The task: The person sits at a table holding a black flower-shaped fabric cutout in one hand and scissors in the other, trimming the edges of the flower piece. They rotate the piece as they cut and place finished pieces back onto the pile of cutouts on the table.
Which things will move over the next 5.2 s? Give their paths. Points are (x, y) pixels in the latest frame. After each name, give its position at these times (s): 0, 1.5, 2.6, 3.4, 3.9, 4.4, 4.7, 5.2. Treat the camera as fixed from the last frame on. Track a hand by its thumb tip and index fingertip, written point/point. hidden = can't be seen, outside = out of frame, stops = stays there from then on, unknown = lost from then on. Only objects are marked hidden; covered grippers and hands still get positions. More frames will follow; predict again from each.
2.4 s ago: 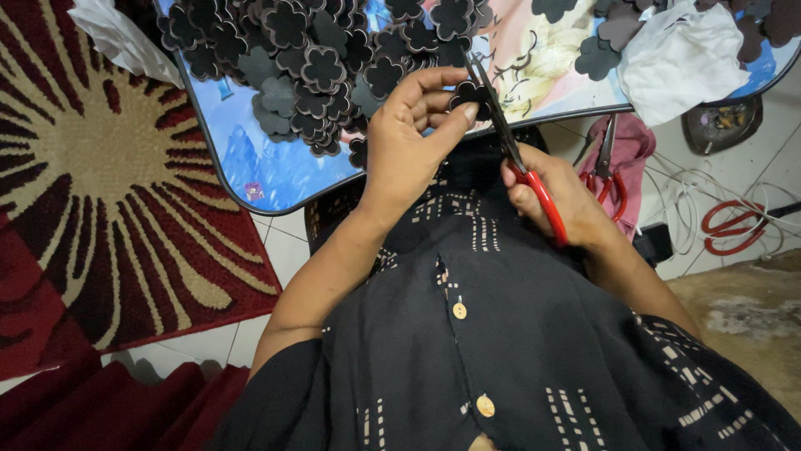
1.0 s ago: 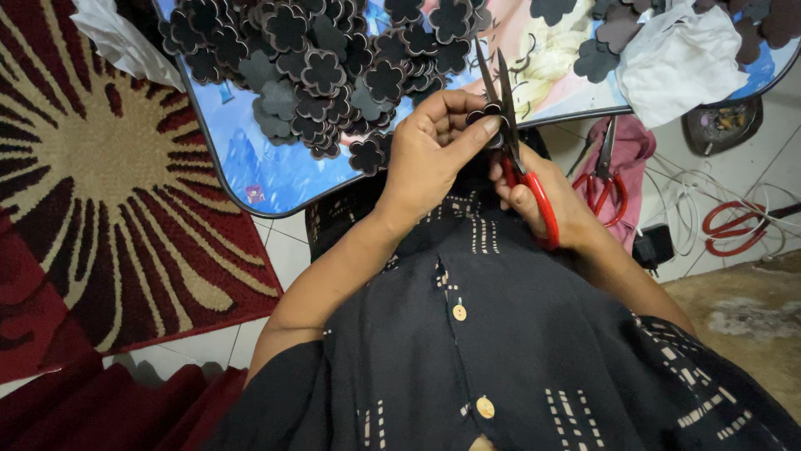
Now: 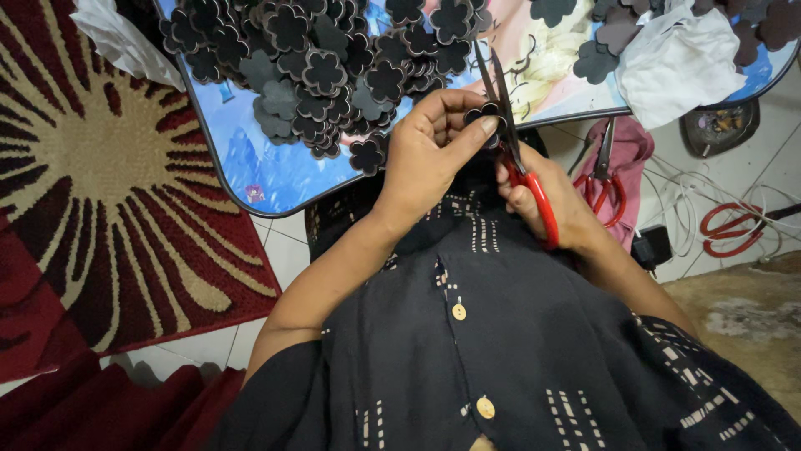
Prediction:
red-handled scissors: (513, 150) (513, 154) (539, 134) (543, 130) (533, 133) (538, 131) (530, 132) (531, 137)
black flower-shaped fabric cutout: (486, 125) (472, 121) (475, 95) (476, 93) (481, 55) hidden hidden hidden
black flower-shaped fabric cutout: hidden hidden hidden hidden hidden hidden (458, 18) (468, 46)
left hand: (489, 125)/(485, 107) (474, 121)/(472, 104) (468, 104)/(469, 74) (421, 74)/(467, 72) (469, 58)/(465, 29) outside (464, 26)/outside (468, 53)/(448, 17)
right hand: (515, 196)/(499, 176) (514, 199)/(514, 192) (539, 174)/(525, 175) (541, 162)/(525, 170) (532, 160)/(519, 169) (536, 158)/(524, 167) (526, 161)/(518, 169) (527, 172)/(511, 166)

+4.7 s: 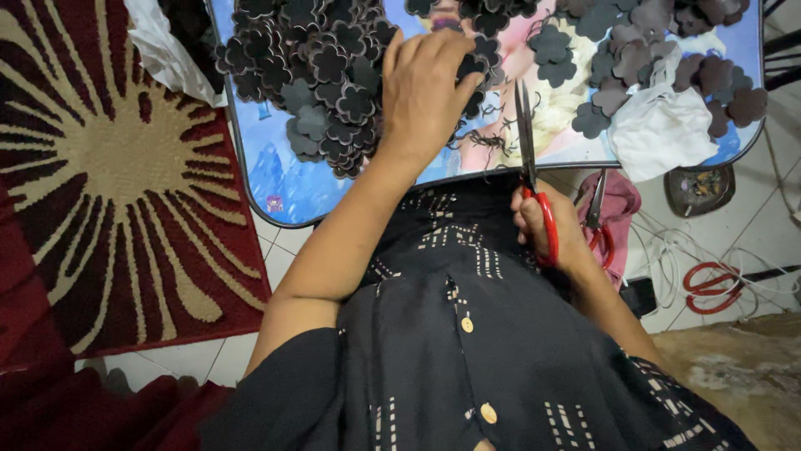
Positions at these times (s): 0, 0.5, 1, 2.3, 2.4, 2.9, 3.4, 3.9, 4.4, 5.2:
red-handled scissors: (529, 175) (530, 180) (520, 189) (512, 190) (510, 191) (513, 192) (514, 193) (514, 192) (510, 191) (507, 190)
black flower-shaped fabric cutout: (472, 70) (480, 94) (489, 151) (481, 151) (481, 152) (483, 151) (485, 152) (482, 149) stops
left hand: (477, 78)/(471, 44) (479, 99)/(464, 68) (488, 157)/(484, 131) (485, 157)/(475, 105) (483, 161)/(471, 104) (486, 160)/(474, 107) (487, 162)/(475, 106) (486, 161)/(474, 106) (481, 159)/(466, 99) (480, 153)/(462, 113)
right hand: (524, 201)/(515, 209) (525, 210)/(509, 205) (516, 234)/(496, 202) (507, 235)/(494, 208) (502, 235)/(493, 208) (511, 239)/(495, 208) (514, 239)/(499, 215) (510, 236)/(505, 221) (509, 235)/(509, 225) (505, 233)/(498, 218)

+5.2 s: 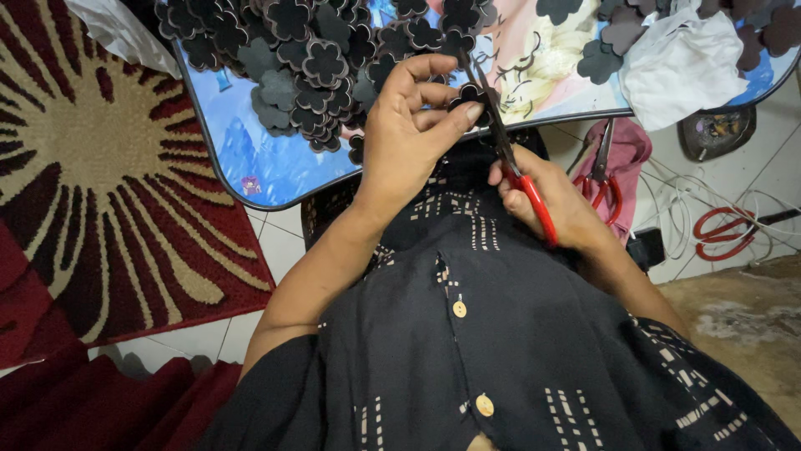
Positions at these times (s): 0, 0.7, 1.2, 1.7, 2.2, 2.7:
black flower-shaped fabric cutout: (473, 103) (485, 121) (487, 125) stops
left hand: (474, 112)/(452, 67) (485, 125)/(479, 99) (491, 127)/(486, 104) stops
right hand: (505, 198)/(497, 181) (517, 200)/(491, 170) (514, 196)/(496, 176) (509, 196)/(496, 175) (514, 198)/(491, 169) (512, 196)/(491, 158)

